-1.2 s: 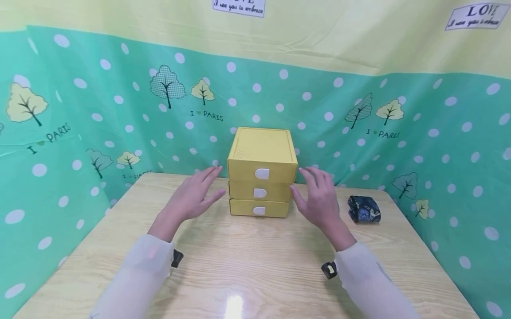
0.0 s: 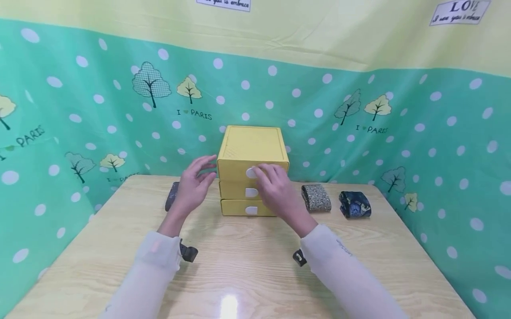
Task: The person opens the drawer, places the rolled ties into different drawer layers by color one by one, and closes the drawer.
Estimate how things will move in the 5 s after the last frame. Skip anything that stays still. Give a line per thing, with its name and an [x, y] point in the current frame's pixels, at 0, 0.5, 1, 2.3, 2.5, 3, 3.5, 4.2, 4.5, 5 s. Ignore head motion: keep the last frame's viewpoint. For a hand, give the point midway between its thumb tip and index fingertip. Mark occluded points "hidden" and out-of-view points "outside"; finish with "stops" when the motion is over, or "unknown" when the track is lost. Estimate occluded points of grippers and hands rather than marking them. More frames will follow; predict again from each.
yellow drawer with white handle: [252, 171] [253, 171] [252, 171] [253, 173] [253, 173] [254, 175] [254, 177] [254, 179] [253, 182] [253, 184]
right hand: [253, 174] [250, 171] [248, 171] [249, 175] [249, 177] [248, 181] [248, 186] [248, 192] [248, 196] [247, 200]

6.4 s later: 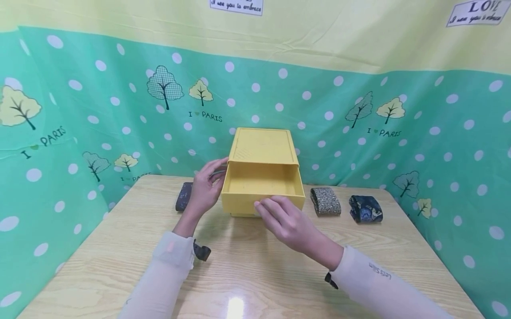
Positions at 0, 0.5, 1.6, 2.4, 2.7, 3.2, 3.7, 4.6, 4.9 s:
right hand: [256, 210] [255, 214] [255, 226] [258, 230] [276, 216] [317, 198] [341, 191] [360, 207] [362, 212]

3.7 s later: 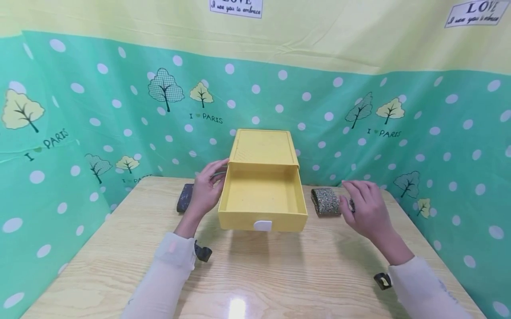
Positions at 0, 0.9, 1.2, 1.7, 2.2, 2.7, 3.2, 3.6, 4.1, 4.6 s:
rolled navy tie with blue floral pattern: [364, 208] [361, 208] [362, 209] [362, 208] [359, 206] [359, 202] [358, 192] [354, 183] [347, 175] [334, 168]
right hand: [341, 191] [360, 207] [362, 213] [360, 211] [357, 207] [358, 204] [361, 195] [356, 186] [347, 178] [334, 172]

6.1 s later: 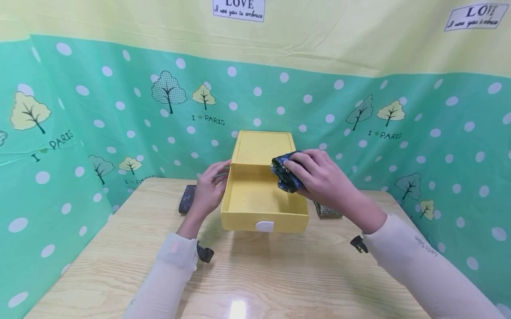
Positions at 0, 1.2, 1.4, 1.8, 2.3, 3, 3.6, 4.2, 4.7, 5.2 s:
rolled navy tie with blue floral pattern: [287, 173] [265, 187] [263, 189] [264, 190] [265, 193] [269, 194] stops
right hand: [286, 176] [260, 190] [259, 191] [259, 194] [261, 198] [271, 194] [269, 189] [255, 212] [250, 226] [248, 233]

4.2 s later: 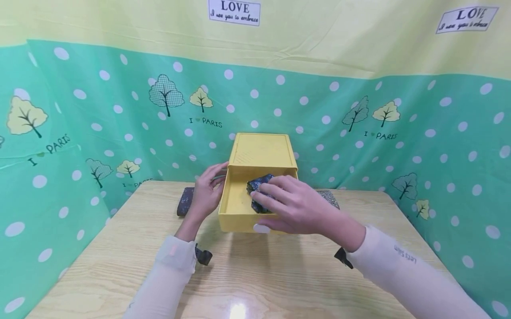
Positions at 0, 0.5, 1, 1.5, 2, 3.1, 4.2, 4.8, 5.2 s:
right hand: [252, 212] [247, 227] [245, 234] [249, 234] [253, 229] [254, 222] [255, 215] [255, 210] [254, 207]

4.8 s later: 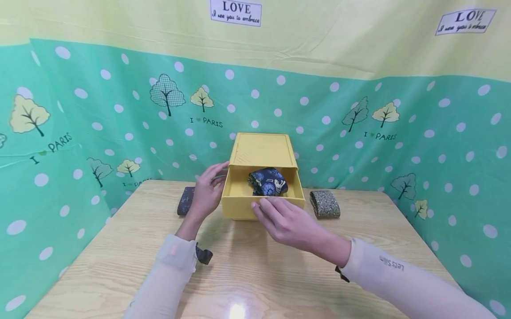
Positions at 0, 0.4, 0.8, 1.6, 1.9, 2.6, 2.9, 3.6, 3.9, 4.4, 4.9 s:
yellow drawer with white handle: [263, 195] [263, 192] [263, 191] [262, 189] [262, 188] [262, 187] [262, 186] [262, 185] stops
right hand: [256, 209] [255, 207] [255, 204] [255, 202] [255, 201] [256, 196] [257, 194] [257, 191] [256, 190] [254, 189] [256, 185]

